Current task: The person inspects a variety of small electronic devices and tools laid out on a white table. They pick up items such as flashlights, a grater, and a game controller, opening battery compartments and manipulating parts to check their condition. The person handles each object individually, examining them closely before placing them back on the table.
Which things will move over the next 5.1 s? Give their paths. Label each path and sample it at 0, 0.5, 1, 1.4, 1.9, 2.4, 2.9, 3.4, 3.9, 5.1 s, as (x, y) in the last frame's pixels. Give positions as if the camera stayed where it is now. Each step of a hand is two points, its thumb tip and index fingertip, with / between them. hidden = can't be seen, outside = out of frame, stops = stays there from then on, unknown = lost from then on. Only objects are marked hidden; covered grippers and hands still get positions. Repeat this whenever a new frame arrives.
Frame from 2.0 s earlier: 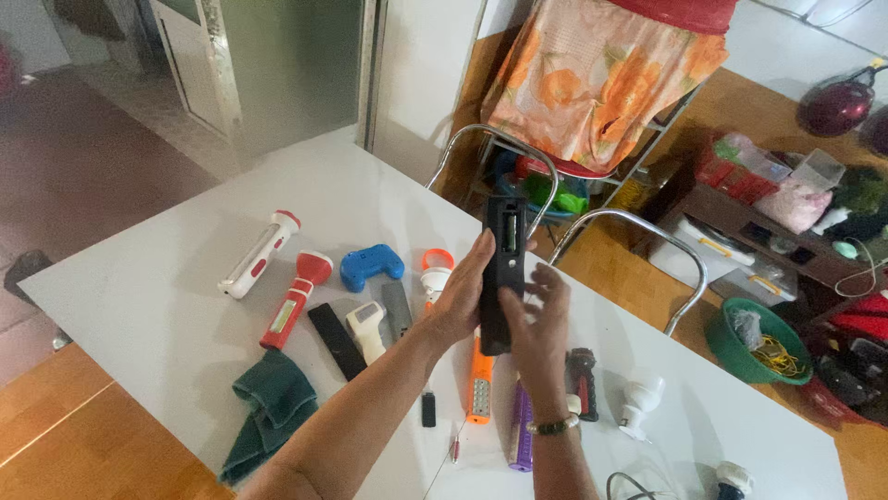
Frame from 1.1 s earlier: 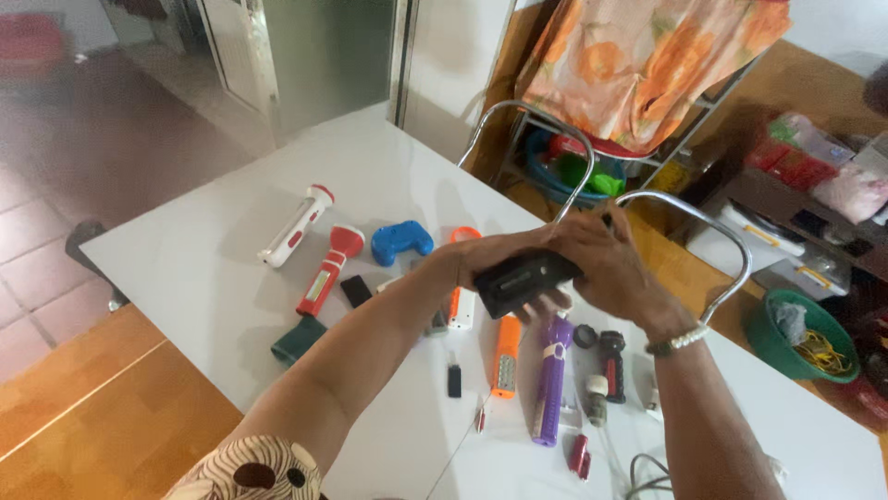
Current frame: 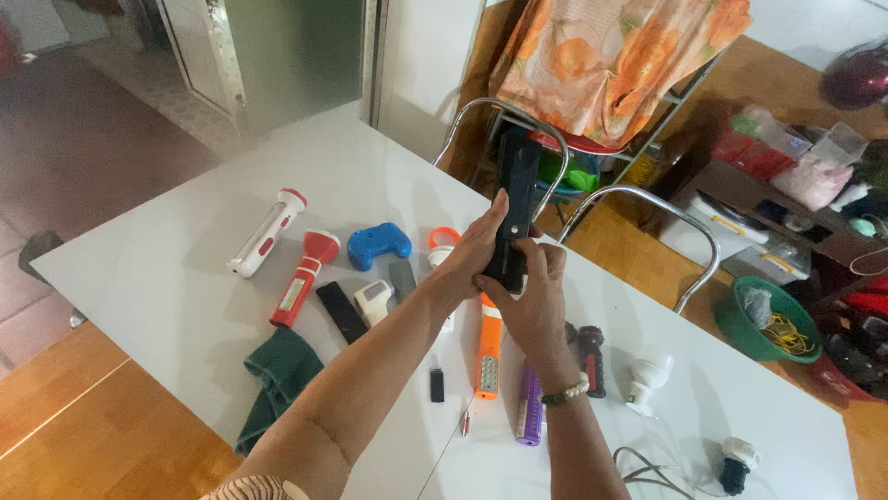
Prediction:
wide black remote control: (515, 212) (515, 215) (519, 220) (521, 222) (513, 222) (510, 226) (512, 233) (509, 299) (479, 345) (409, 384)
small black battery cover: (437, 386) (437, 386) (437, 386) (437, 386) (437, 386) (437, 386) (437, 386) (437, 386) hidden (443, 367)
green battery: hidden hidden hidden hidden hidden hidden hidden (555, 343) (496, 401) hidden
left hand: (498, 193)/(532, 219) (496, 193)/(531, 222) (505, 199)/(533, 237) (509, 203)/(530, 229) (502, 198)/(528, 229) (499, 201)/(527, 234) (505, 213)/(529, 241) (524, 294)/(522, 305) (492, 340)/(490, 346) (419, 379)/(407, 373)
right hand: (477, 282)/(517, 243) (479, 282)/(515, 246) (481, 286)/(515, 248) (484, 283)/(520, 253) (483, 282)/(520, 251) (481, 281)/(519, 245) (515, 276)/(522, 250) (553, 351)/(559, 330) (489, 409)/(493, 399) (442, 382)/(450, 362)

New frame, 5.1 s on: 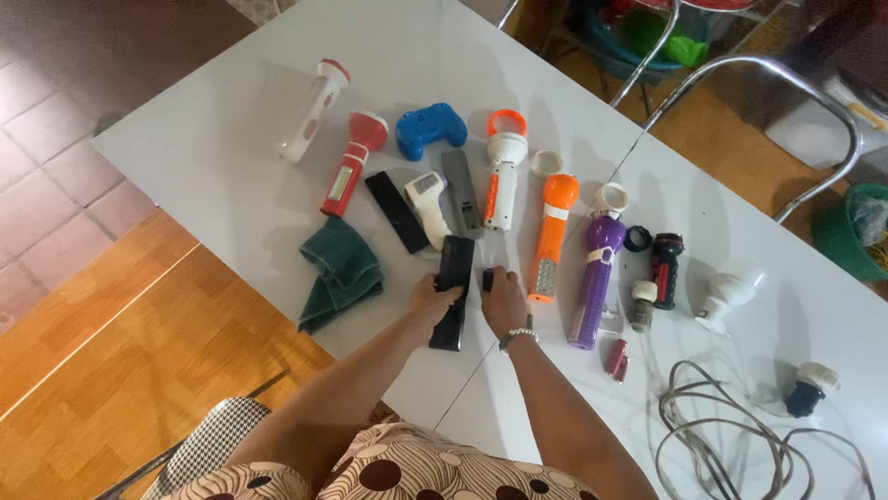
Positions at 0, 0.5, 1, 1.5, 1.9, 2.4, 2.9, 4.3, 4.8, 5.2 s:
wide black remote control: (451, 293) (479, 300) (582, 399) (574, 394) (572, 387) (566, 382) hidden (554, 384) stops
slim black remote control: (397, 211) (397, 211) (397, 211) (397, 211) (397, 211) (397, 211) (397, 211) (398, 173) (485, 110) (595, 88)
small black battery cover: (488, 279) (512, 286) hidden hidden hidden hidden hidden hidden hidden hidden
left hand: (462, 289)/(450, 282) (485, 302)/(474, 292) (589, 402)/(576, 383) (576, 408)/(564, 387) (575, 410)/(557, 402) (561, 384)/(539, 385) (446, 244)/(444, 250) (387, 163)/(407, 180) (476, 77)/(524, 99) (587, 59)/(627, 86)
right hand: (485, 293)/(495, 273) (510, 299)/(519, 295) (598, 409)/(604, 401) (577, 389)/(584, 386) (570, 380)/(579, 375) (561, 378)/(578, 375) (526, 325)/(534, 316) (402, 209)/(403, 198) (483, 192)/(493, 154) (561, 203)/(601, 172)

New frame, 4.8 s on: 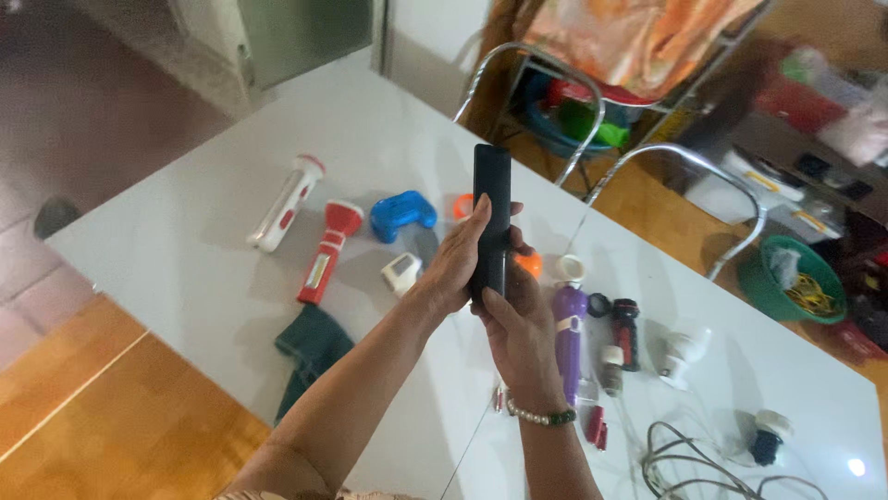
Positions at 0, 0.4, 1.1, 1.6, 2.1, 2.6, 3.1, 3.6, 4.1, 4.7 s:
slim black remote control: (491, 225) (578, 209) (614, 226) (609, 226) (603, 224) (579, 216) (587, 213) (607, 214) (603, 210) (600, 215)
left hand: (481, 195)/(519, 207) (577, 187)/(606, 201) (617, 194)/(639, 217) (610, 191)/(634, 218) (601, 186)/(628, 223) (572, 175)/(596, 199) (584, 181)/(609, 205) (622, 190)/(639, 202) (614, 191)/(633, 198) (609, 202)/(626, 210)
right hand: (489, 293)/(494, 256) (560, 303)/(592, 274) (581, 309)/(621, 269) (582, 300)/(617, 264) (579, 289)/(614, 255) (592, 296)/(597, 276) (579, 303)/(589, 280) (606, 270)/(587, 252) (599, 261)/(581, 245) (594, 251)/(592, 218)

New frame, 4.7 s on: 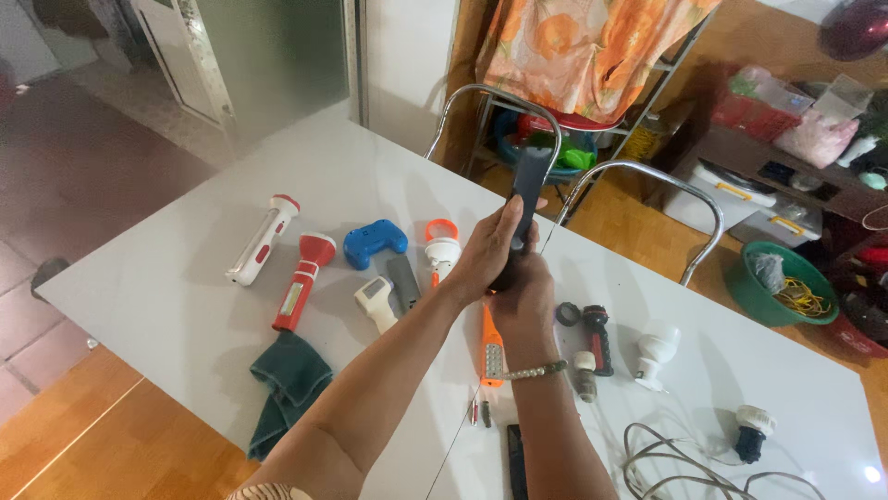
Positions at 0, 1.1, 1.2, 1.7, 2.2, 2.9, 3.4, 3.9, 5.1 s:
slim black remote control: (523, 215) (491, 229) (491, 231) (485, 230) (486, 234) (488, 222) (490, 221) (494, 216) (488, 206)
left hand: (515, 199)/(544, 208) (485, 186)/(497, 207) (487, 190)/(495, 209) (495, 199)/(495, 224) (496, 215)/(497, 226) (489, 204)/(510, 230) (489, 201)/(513, 229) (494, 199)/(519, 226) (485, 189)/(510, 214)
right hand: (523, 248)/(522, 220) (500, 276)/(503, 254) (500, 276)/(500, 255) (510, 273)/(501, 259) (514, 272)/(510, 258) (476, 287)/(499, 248) (471, 286)/(499, 243) (468, 287)/(501, 237) (468, 277)/(489, 239)

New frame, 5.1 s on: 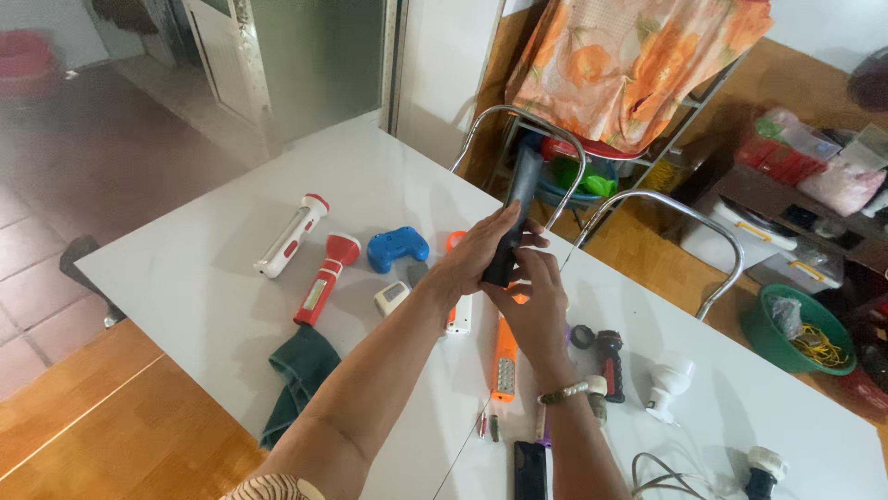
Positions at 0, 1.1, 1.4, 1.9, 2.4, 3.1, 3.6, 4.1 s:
slim black remote control: (513, 218) (504, 214) (500, 210) (501, 217) (502, 216) (490, 218) stops
left hand: (512, 201)/(534, 228) (501, 199)/(521, 221) (503, 200)/(522, 206) (503, 201)/(519, 205) (503, 202)/(519, 209) (493, 201)/(506, 203) stops
right hand: (488, 286)/(511, 250) (488, 282)/(505, 265) (513, 266)/(509, 255) (509, 253)/(496, 254) (505, 255)/(492, 255) (506, 272)/(489, 264) stops

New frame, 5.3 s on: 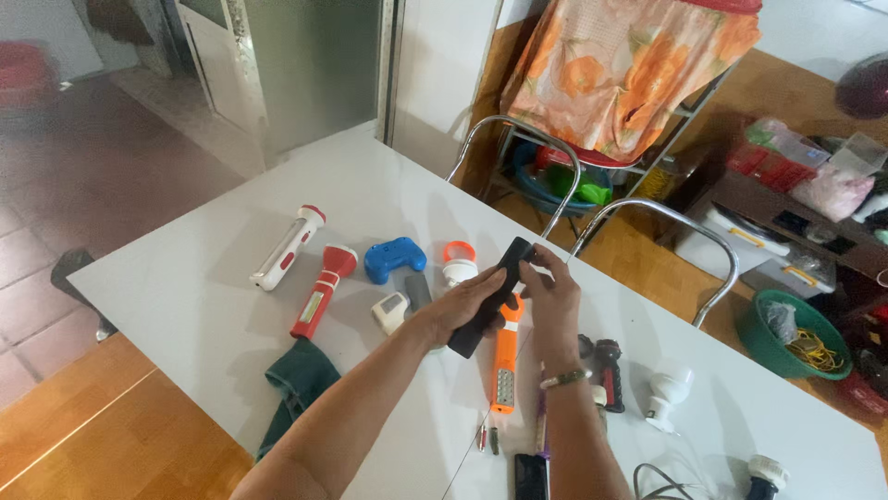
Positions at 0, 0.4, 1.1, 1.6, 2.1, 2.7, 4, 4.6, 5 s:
slim black remote control: (490, 297) (494, 297) (491, 304) (479, 317) (479, 320) (462, 314) (484, 231) (473, 229) (461, 220)
left hand: (501, 269)/(518, 279) (504, 278)/(522, 271) (505, 282)/(520, 288) (504, 281)/(505, 289) (503, 277)/(504, 295) (507, 290)/(501, 304) (490, 214)/(512, 239) (479, 215)/(500, 242) (445, 204)/(490, 236)
right hand: (523, 268)/(533, 248) (520, 264)/(537, 254) (526, 265)/(530, 246) (513, 269)/(508, 258) (511, 261)/(508, 261) (509, 273)/(500, 265) (521, 282)/(502, 270) (495, 287)/(486, 286) (472, 290)/(476, 285)

